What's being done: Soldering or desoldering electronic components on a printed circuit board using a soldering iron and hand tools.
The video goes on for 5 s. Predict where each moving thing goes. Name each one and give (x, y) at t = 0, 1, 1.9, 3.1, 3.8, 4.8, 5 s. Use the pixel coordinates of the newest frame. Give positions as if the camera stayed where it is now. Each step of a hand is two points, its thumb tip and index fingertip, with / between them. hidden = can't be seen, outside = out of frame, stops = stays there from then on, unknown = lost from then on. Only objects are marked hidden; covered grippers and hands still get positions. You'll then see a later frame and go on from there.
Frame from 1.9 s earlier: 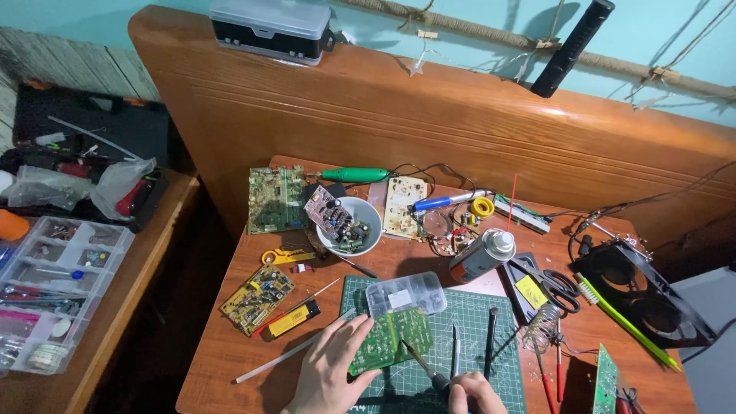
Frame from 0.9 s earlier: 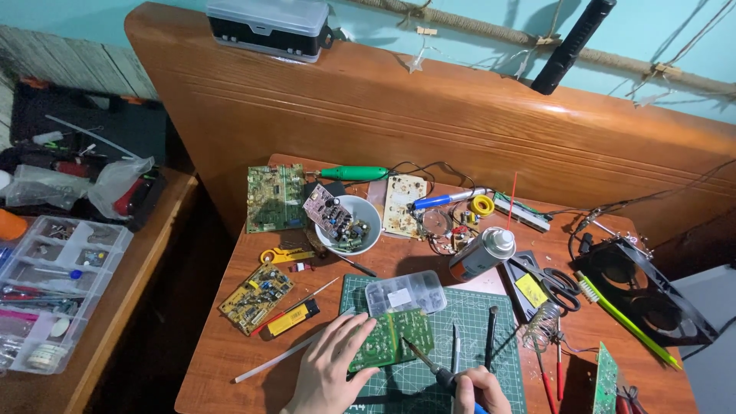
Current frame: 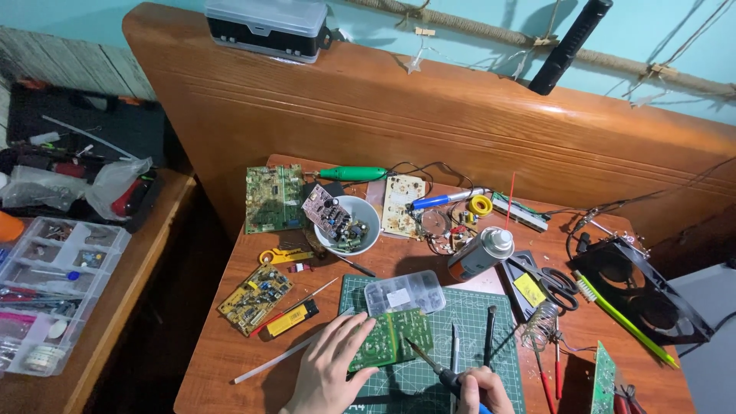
blue-handled soldering iron: (450, 380) (446, 376) (448, 378) (436, 389) (436, 387) (437, 389) (442, 394)
right hand: (471, 374)/(460, 382) (466, 371)/(457, 381) (470, 373)/(459, 379) (442, 392)/(442, 404) (443, 387)/(438, 395) (447, 388)/(441, 392) (456, 394)/(449, 407)

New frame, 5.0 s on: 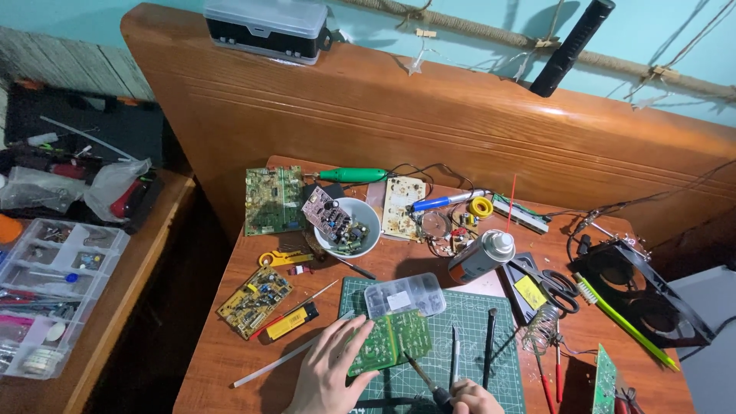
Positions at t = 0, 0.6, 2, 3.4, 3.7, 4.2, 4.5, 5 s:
right hand: (456, 396)/(449, 410) (467, 393)/(459, 400) (463, 391)/(454, 400) (452, 387)/(445, 392) (453, 388)/(446, 391) (456, 394)/(451, 395) stops

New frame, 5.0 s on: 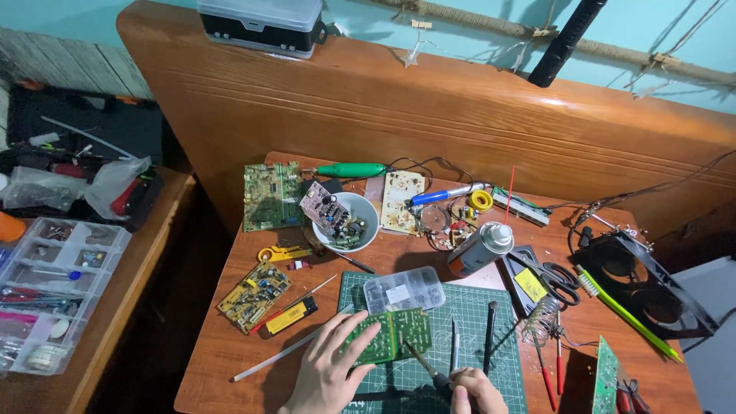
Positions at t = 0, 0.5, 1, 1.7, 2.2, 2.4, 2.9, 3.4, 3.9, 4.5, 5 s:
left hand: (376, 366)/(376, 323) (377, 367)/(375, 323) (379, 368)/(376, 322) (377, 370)/(378, 325) (377, 370)/(379, 329) (377, 370)/(379, 327) (377, 370)/(379, 327) (377, 372)/(381, 329) (377, 372)/(381, 331) (377, 370)/(381, 334) (376, 371)/(382, 338)

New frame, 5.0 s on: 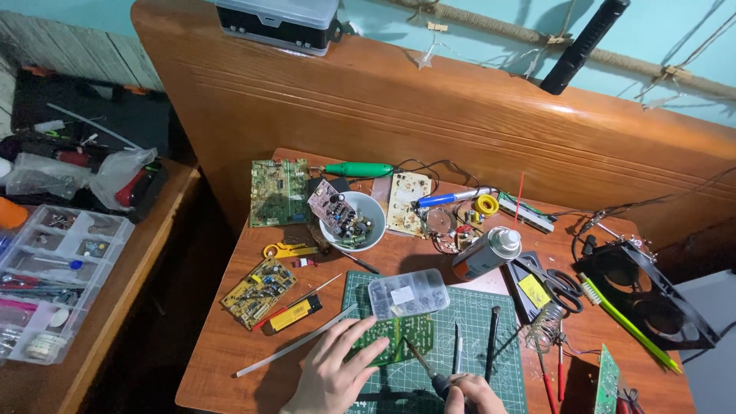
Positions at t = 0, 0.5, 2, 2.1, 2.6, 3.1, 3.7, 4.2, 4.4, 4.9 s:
left hand: (379, 372)/(386, 339) (379, 369)/(385, 338) (379, 368)/(380, 325) stops
right hand: (455, 384)/(451, 386) (452, 384)/(448, 387) (453, 395)/(450, 409) (449, 395)/(445, 405) (462, 385)/(456, 390) (459, 385)/(456, 386) (459, 383)/(454, 393) (457, 381)/(453, 385) stops

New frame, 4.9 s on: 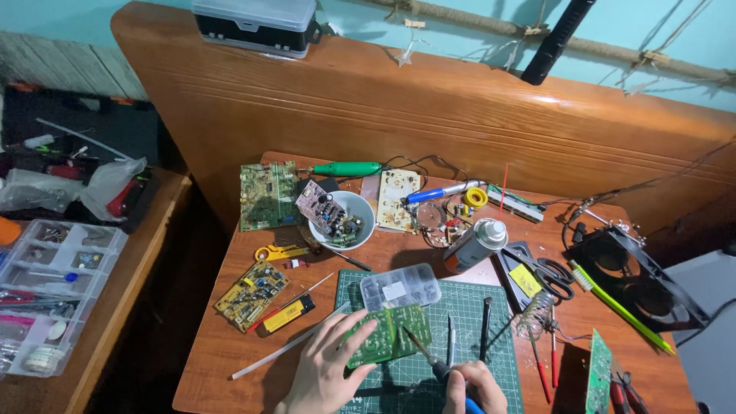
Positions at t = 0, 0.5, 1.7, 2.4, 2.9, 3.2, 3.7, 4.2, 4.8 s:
blue-handled soldering iron: (443, 371) (470, 366) (520, 378) (526, 333) (524, 314) (531, 318) stops
green circuit board with a stripe: (386, 335) (386, 336) (400, 318) stops
translucent hot glue stick: (291, 342) (291, 342) (291, 342) (291, 342) (291, 342) (291, 342) (298, 334) (286, 345) (297, 366)
left hand: (376, 365)/(372, 319) (375, 367)/(370, 314) (390, 370)/(393, 322) (387, 380)/(392, 348) (382, 379)/(387, 347) (382, 379)/(386, 345) (334, 344)/(331, 314) (323, 333)/(326, 307) (335, 363)/(345, 349)
right hand: (456, 368)/(449, 375) (487, 366)/(480, 363) (496, 391)/(503, 382) (504, 335)/(519, 317) (509, 319)/(530, 304) (483, 340)/(544, 323) (447, 354)/(458, 340) (448, 349)/(454, 319) (451, 354)/(453, 352)

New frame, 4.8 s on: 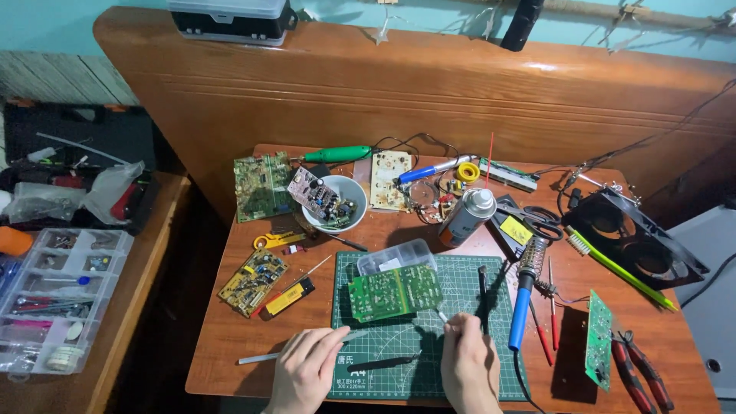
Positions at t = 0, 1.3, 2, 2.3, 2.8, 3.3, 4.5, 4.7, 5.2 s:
translucent hot glue stick: (302, 348) (330, 356) (332, 359) (333, 361) (334, 360) (336, 364) stops
silver craft knife: (452, 335) hidden (455, 378) (440, 386) (439, 384) (438, 387) (411, 382) stops
black tweezers: (383, 363) (456, 317) stops
left hand: (338, 342)/(346, 327) (380, 352)/(382, 344) (383, 352)/(374, 359) (386, 353)/(376, 357) (387, 353)/(376, 355) (395, 355)/(388, 355) stops
right hand: (452, 327)/(454, 325) (440, 344)/(439, 306) (445, 354)/(419, 367) (418, 355)/(416, 373) (412, 354)/(414, 371) (417, 351)/(409, 373) (408, 368)/(413, 385) (409, 364)/(418, 388) (409, 370)/(418, 385)

